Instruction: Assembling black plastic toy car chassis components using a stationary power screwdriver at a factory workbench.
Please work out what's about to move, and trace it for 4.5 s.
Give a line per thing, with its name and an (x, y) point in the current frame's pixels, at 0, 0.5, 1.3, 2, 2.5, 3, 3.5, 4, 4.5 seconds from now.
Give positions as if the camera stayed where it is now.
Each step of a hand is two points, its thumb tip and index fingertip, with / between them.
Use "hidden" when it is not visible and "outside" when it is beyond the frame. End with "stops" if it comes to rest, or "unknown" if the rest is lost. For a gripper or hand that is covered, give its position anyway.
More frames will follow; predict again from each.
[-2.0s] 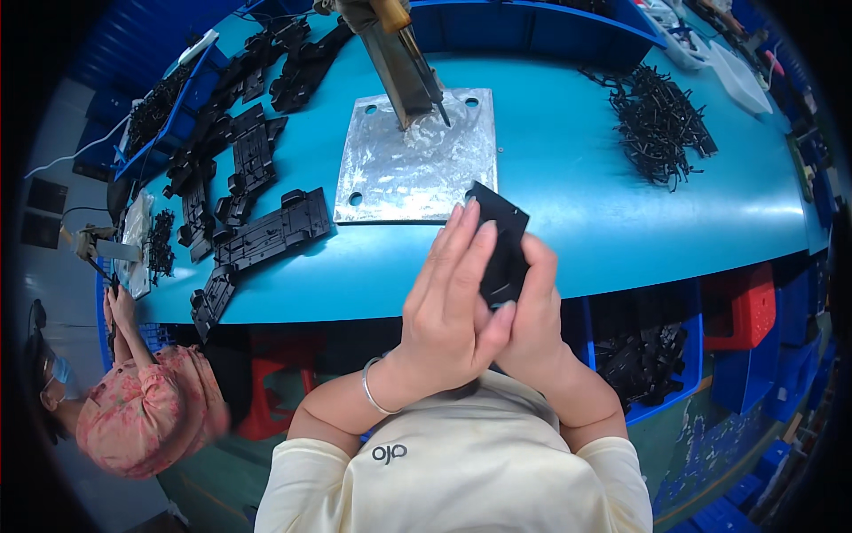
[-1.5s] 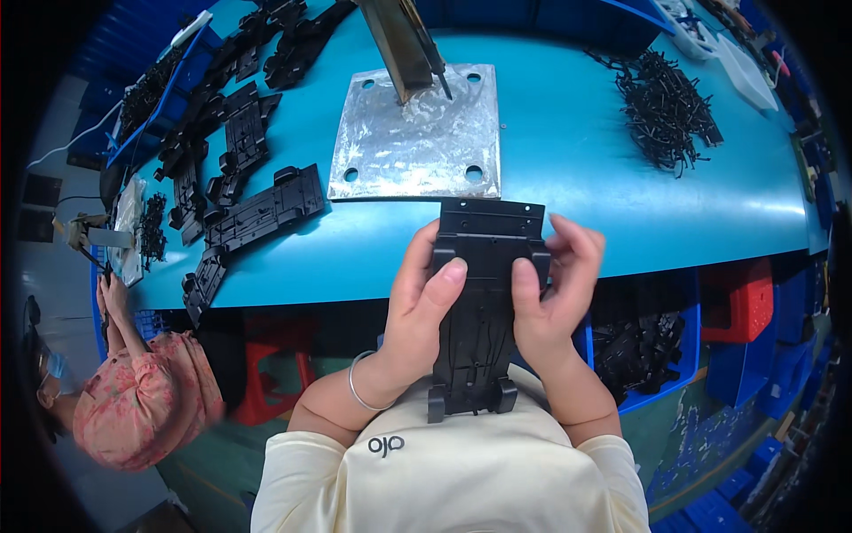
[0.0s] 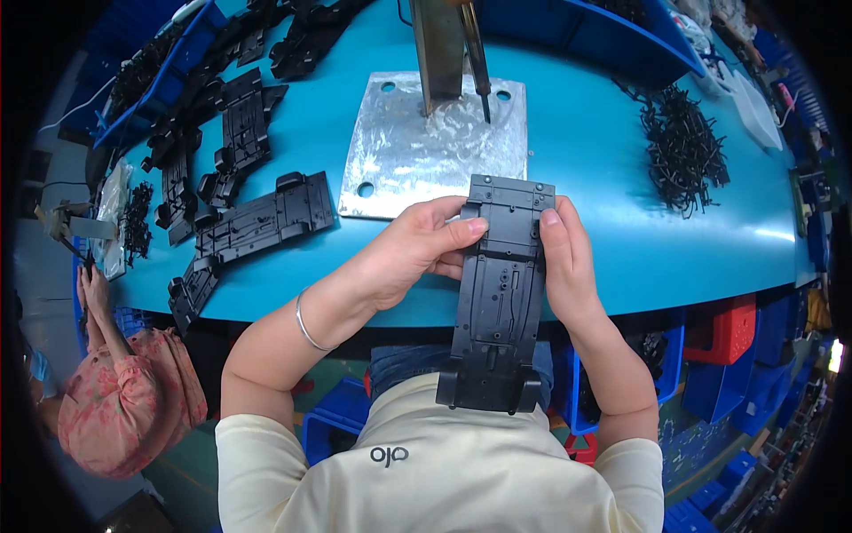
black plastic toy car chassis: (501, 293) (508, 233) (505, 223) (502, 222) (502, 219) (480, 223) (464, 221) (467, 216) (502, 221)
left hand: (488, 219)/(497, 220) (488, 157)/(501, 170) (487, 151)/(501, 164) (484, 149)/(493, 164) (484, 149)/(495, 160) (460, 147)/(475, 159) (443, 150)/(455, 150) (449, 151)/(463, 151) (482, 153)/(494, 154)
right hand: (547, 214)/(532, 220) (543, 158)/(529, 167) (546, 157)/(529, 159) (543, 157)/(527, 161) (542, 155)/(529, 159) (511, 160)/(501, 158) (498, 158)/(489, 153) (503, 158)/(490, 150) (545, 163)/(530, 158)

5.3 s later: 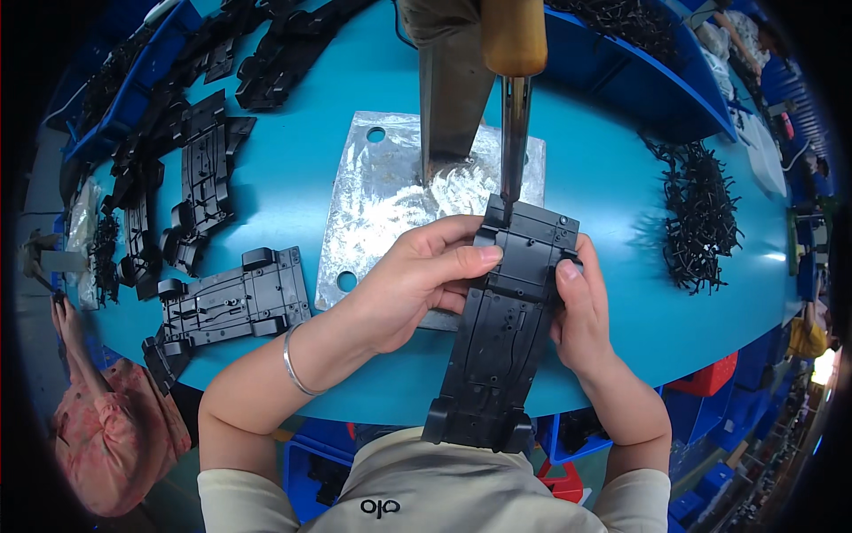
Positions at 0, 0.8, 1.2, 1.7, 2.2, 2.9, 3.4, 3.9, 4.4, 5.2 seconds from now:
black plastic toy car chassis: (505, 322) (503, 323) (476, 329) (466, 317) (465, 320) (464, 320) (464, 317) (465, 315) (502, 289) (515, 279)
left hand: (495, 246)/(506, 236) (495, 244)/(503, 238) (455, 246)/(473, 236) (439, 239)/(456, 230) (438, 240)/(455, 230) unknown
right hand: (565, 257)/(545, 241) (563, 256)/(538, 239) (529, 254)/(511, 238) (515, 242)/(497, 236) (516, 245)/(498, 233) (510, 249)/(492, 229) unknown

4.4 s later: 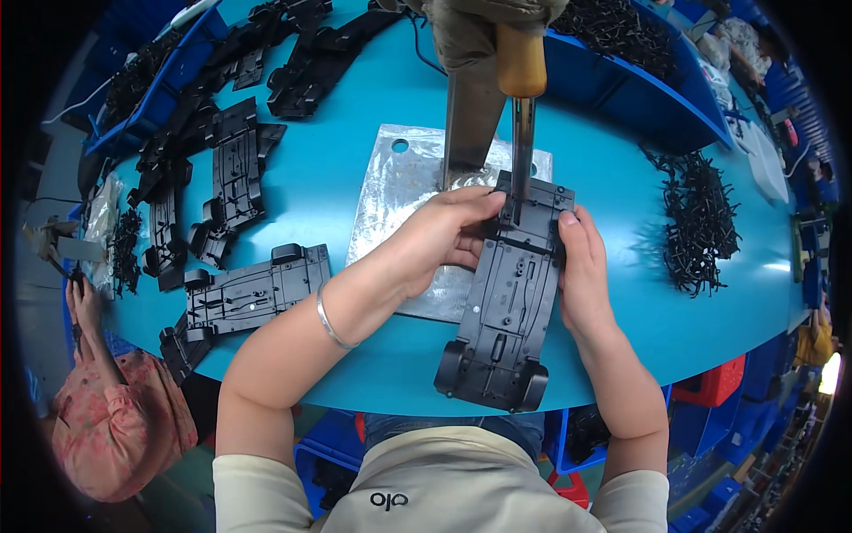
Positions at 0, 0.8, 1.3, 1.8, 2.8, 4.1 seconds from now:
black plastic toy car chassis: (513, 288) (525, 278) (521, 277) (521, 278) (489, 256) (487, 256)
left hand: (501, 196)/(511, 208) (511, 181)/(529, 195) (507, 181)/(527, 194) (510, 178)/(528, 193) (524, 157)/(530, 190) (521, 153)/(529, 189)
right hand: (565, 214)/(545, 210) (581, 202)/(557, 201) (582, 202)/(557, 199) (582, 201)/(559, 200) (572, 212)/(551, 193) (574, 209)/(550, 191)

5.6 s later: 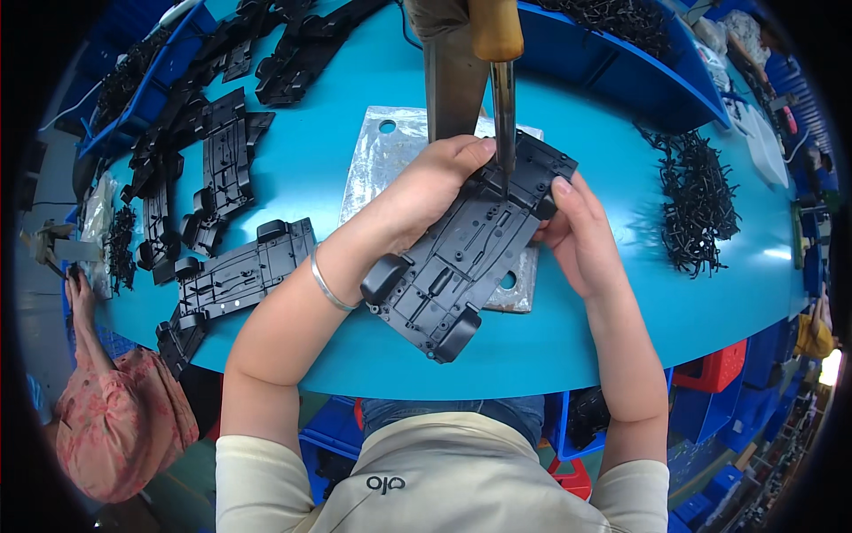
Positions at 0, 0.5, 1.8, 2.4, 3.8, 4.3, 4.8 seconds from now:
black plastic toy car chassis: (473, 243) (465, 235) (438, 225) (444, 225) (482, 223) (513, 320) (512, 346)
left hand: (500, 139)/(510, 166) (478, 141)/(484, 162) (448, 172)/(434, 186) (453, 170)/(439, 186) (476, 213)/(453, 204) (485, 322)/(553, 341) (493, 363)/(566, 368)
right hand: (568, 176)/(540, 162) (544, 183)/(529, 176) (542, 172)/(522, 172) (548, 173)/(525, 168) (564, 175)/(557, 183) (609, 256)/(597, 255) (593, 272)/(586, 272)

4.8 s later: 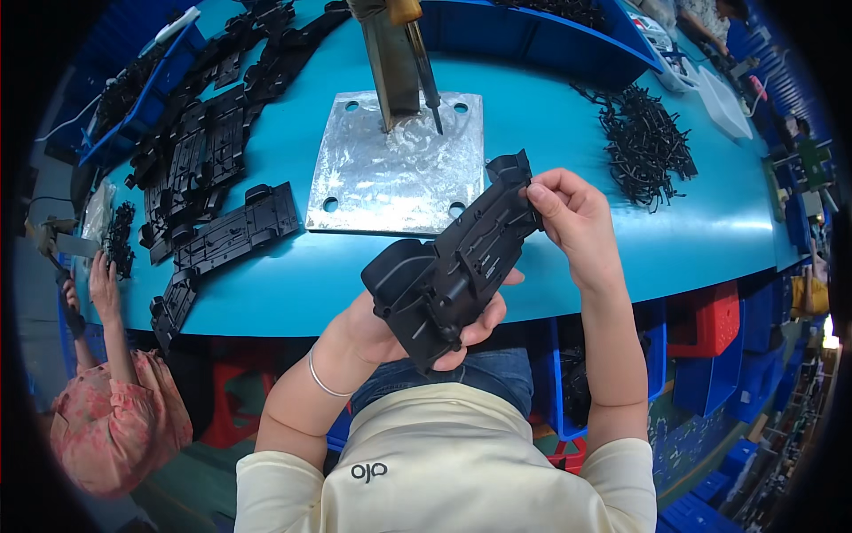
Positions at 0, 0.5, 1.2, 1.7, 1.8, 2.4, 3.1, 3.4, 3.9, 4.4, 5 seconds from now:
black plastic toy car chassis: (463, 257) (673, 352) hidden hidden hidden hidden hidden hidden hidden hidden hidden
black plastic toy car chassis: (237, 231) (237, 231) (232, 268) (277, 251) (283, 249) (338, 287) (422, 299) (440, 302) (448, 308) (444, 316) (439, 316)
black plastic toy car chassis: (173, 310) (173, 310) (176, 324) (180, 339) hidden hidden hidden hidden hidden hidden hidden
small black plastic roll bar: hidden hidden hidden (544, 212) (537, 198) (518, 191) (518, 191) (516, 247) (467, 279) (459, 278) (459, 272)
left hand: (437, 251)/(518, 272) (273, 237)/(259, 168) (276, 308)/(275, 218) (349, 282)/(349, 192) (352, 273)/(352, 183) (299, 227)/(371, 202) (400, 239)/(452, 242) (422, 241)/(458, 243) (434, 260)/(458, 252) (461, 286)/(457, 252) (456, 274)/(450, 247)
right hand: (531, 189)/(526, 193) (698, 338)/(705, 333) (578, 94)/(576, 89) (540, 210)/(529, 199) (537, 191)/(529, 176) (547, 188)/(539, 169) (561, 197)/(561, 192) (536, 229)/(545, 236) (487, 261)/(488, 270) (485, 262)/(488, 260) (477, 290)/(483, 267)

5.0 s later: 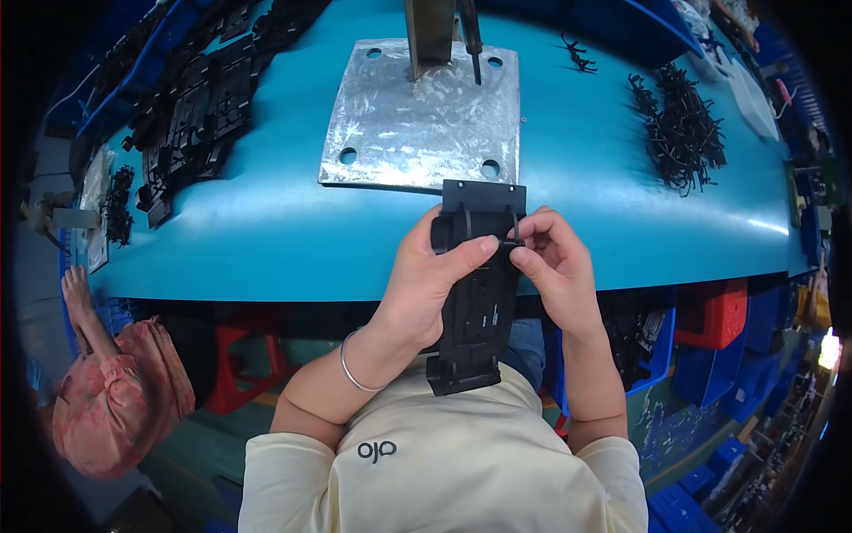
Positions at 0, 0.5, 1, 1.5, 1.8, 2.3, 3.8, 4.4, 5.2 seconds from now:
black plastic toy car chassis: (474, 286) (440, 275) (479, 276) (477, 288) (477, 288) (492, 299) (496, 284) (454, 266) (472, 237)
small black plastic roll bar: (493, 237) (435, 227) (481, 231) (495, 235) (503, 237) (496, 233) hidden hidden hidden
left hand: (492, 239)/(485, 209) (435, 237)/(429, 197) (494, 247)/(477, 199) (508, 238)/(487, 205) (512, 240)/(490, 208) (496, 239)/(488, 211) (470, 277)/(526, 238) (479, 294)/(444, 197) (444, 150)/(469, 148)
right hand: (510, 258)/(517, 234) (452, 255)/(470, 229) (498, 258)/(508, 203) (507, 265)/(512, 209) (492, 284)/(506, 208) (500, 271)/(511, 210) (487, 288)/(523, 235) (495, 304)/(496, 247) (522, 168)/(518, 159)

